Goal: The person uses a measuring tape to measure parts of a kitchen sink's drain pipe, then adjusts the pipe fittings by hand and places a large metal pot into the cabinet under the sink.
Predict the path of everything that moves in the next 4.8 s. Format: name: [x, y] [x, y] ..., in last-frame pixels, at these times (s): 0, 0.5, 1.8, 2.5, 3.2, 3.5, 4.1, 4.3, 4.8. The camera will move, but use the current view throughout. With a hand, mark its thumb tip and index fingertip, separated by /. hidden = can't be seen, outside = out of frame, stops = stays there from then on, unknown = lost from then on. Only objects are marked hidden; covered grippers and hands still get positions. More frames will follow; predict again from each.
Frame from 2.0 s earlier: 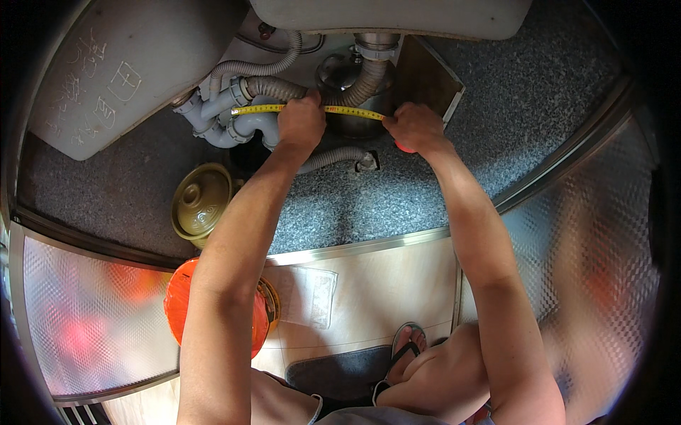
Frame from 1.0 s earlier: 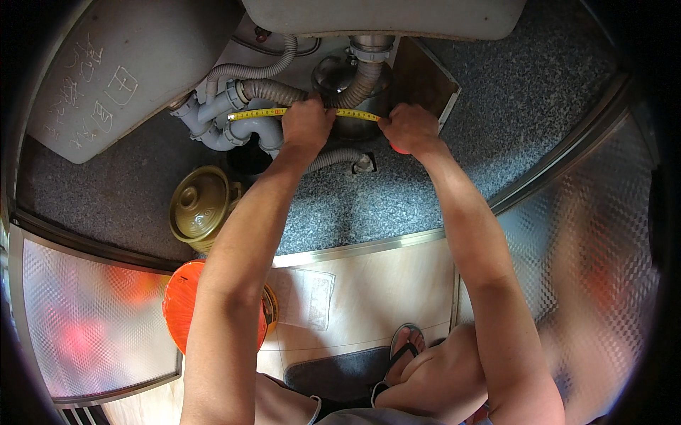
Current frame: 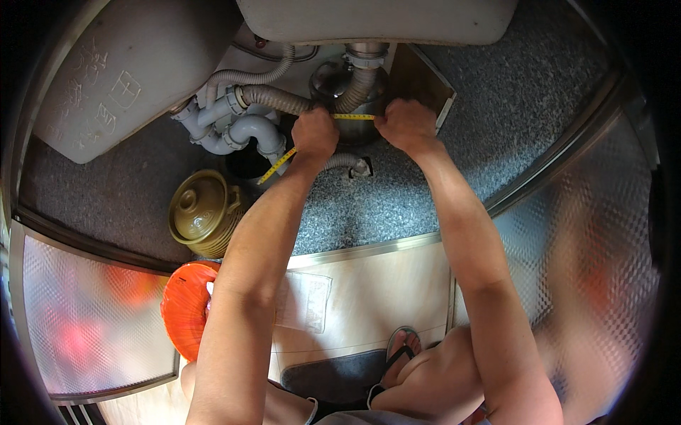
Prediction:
orange tape measure: [398, 135] [428, 122] [412, 96] [408, 98] [403, 94] [409, 91] [434, 71] [434, 70] [426, 64]
left hand: [331, 118]/[322, 119] [331, 118]/[324, 122] [331, 119]/[325, 123] [335, 116]/[343, 103] [332, 117]/[366, 95] stops
right hand: [379, 121]/[392, 117] [408, 109]/[421, 110] [398, 91]/[410, 93] [399, 95]/[406, 96] [396, 91]/[404, 93] [397, 95]/[408, 91] [423, 71]/[434, 74] [426, 68]/[437, 72] [418, 59]/[428, 64]

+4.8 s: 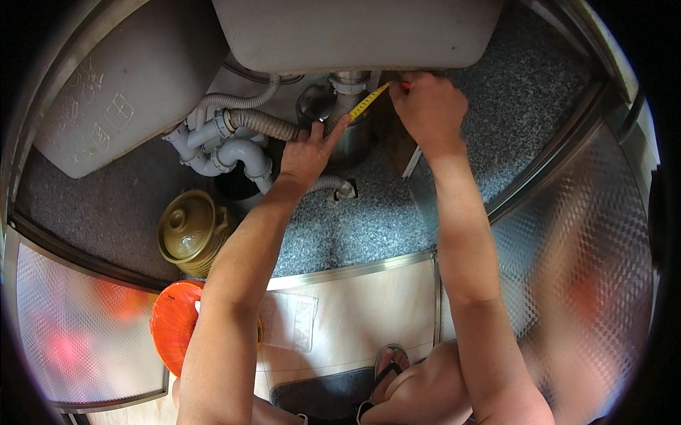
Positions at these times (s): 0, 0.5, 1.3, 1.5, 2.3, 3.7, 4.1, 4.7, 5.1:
orange tape measure: [408, 87] [399, 96] hidden hidden [160, 237] [209, 216] [246, 221] [222, 220] [221, 212]
left hand: [316, 143]/[347, 115] [318, 161]/[338, 122] [307, 220]/[303, 220] [273, 205]/[272, 206] [153, 245]/[150, 233] [185, 193]/[217, 187] [195, 200]/[215, 192] [193, 199]/[196, 200] [201, 209]/[202, 201]
right hand: [399, 83]/[410, 88] [388, 94]/[400, 93] [309, 216]/[310, 214] [264, 210]/[271, 203] [159, 253]/[173, 235] [197, 206]/[214, 202] [217, 193]/[229, 184] [211, 223]/[219, 210] [228, 219]/[219, 195]

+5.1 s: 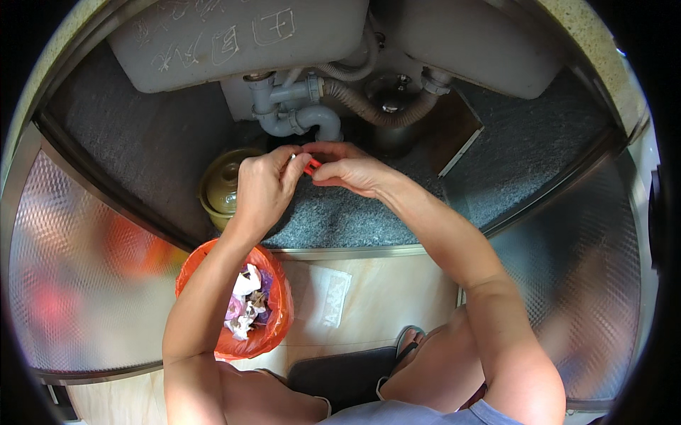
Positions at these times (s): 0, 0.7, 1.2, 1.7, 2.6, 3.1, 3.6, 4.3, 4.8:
orange tape measure: [313, 167] [271, 138] [209, 167] [222, 178] [278, 196] [324, 197] outside hidden hidden
left hand: [305, 156]/[300, 151] [261, 116]/[257, 112] [191, 125]/[202, 129] [218, 148]/[230, 148] [287, 167]/[294, 170] [351, 167]/[355, 167] [333, 349]/[357, 351] unknown
right hand: [315, 175]/[302, 153] [308, 152]/[298, 155] [272, 271]/[281, 267] [264, 279]/[274, 267] [398, 132]/[391, 131] [414, 102]/[405, 84] [322, 258]/[302, 235] unknown

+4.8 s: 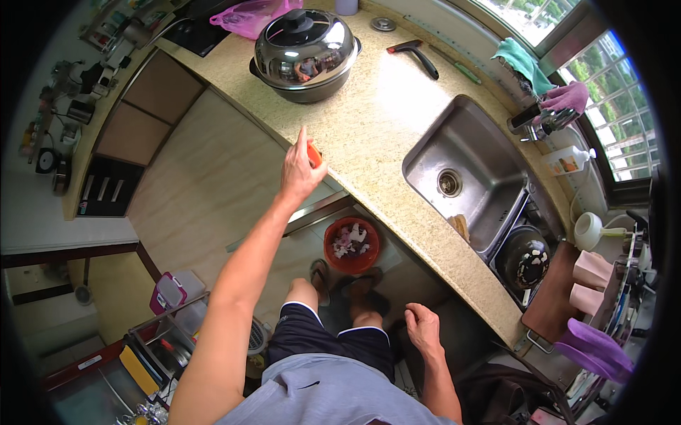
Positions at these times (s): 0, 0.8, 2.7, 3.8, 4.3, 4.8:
orange tape measure: [313, 155] [306, 138] stops
large steel pot with domed lid: [305, 54] [305, 54] [416, 363] [442, 284] [450, 271] [451, 268]
left hand: [325, 160]/[303, 129] [258, 99]/[262, 99] [381, 323]/[375, 325] [437, 249]/[432, 246] [448, 239]/[444, 235] [445, 233]/[443, 229]
right hand: [409, 312]/[410, 307] [392, 83]/[389, 87] [445, 382]/[440, 380] [456, 300]/[451, 298] [465, 286]/[463, 284] [471, 282]/[466, 281]

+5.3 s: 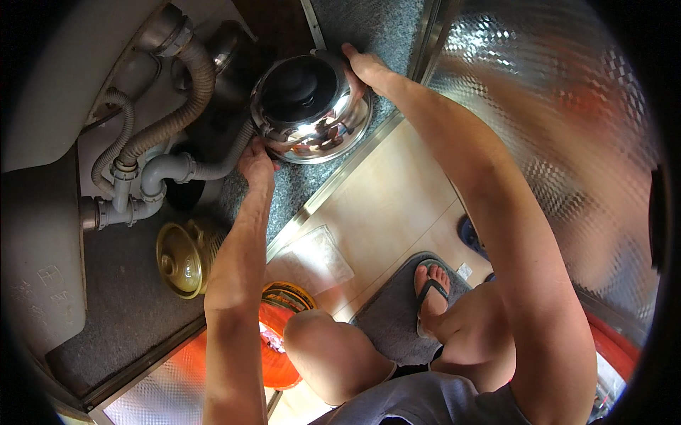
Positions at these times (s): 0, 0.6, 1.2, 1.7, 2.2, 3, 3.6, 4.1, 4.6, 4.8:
large steel pot with domed lid: [312, 108] [304, 111] [277, 124] stops
left hand: [258, 137]/[268, 142] [257, 144]/[267, 147] [235, 190]/[225, 169] unknown
right hand: [344, 45]/[353, 64] [331, 43]/[338, 67] [235, 104]/[226, 100] [151, 163]/[146, 169] [152, 176]/[146, 161] [181, 359]/[148, 333] [161, 165]/[154, 164] [145, 149]/[138, 155] [150, 256]/[125, 225] [167, 303]/[135, 249]

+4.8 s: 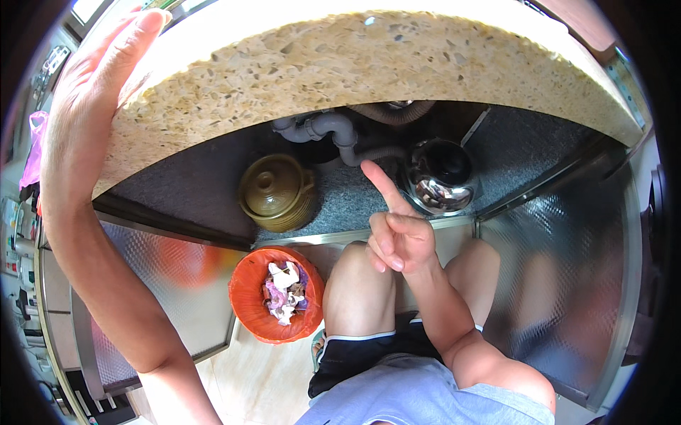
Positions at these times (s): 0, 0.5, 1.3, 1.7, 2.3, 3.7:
left hand: [151, 24]/[145, 18] [154, 24]/[142, 21] [153, 16]/[147, 17] [154, 24]/[145, 17] [145, 25]/[144, 24] [139, 54]/[138, 38]
right hand: [397, 214]/[366, 166] [425, 236]/[380, 187] [346, 109]/[338, 109] [345, 97]/[333, 93] [384, 119]/[362, 125] [375, 108]/[366, 120]

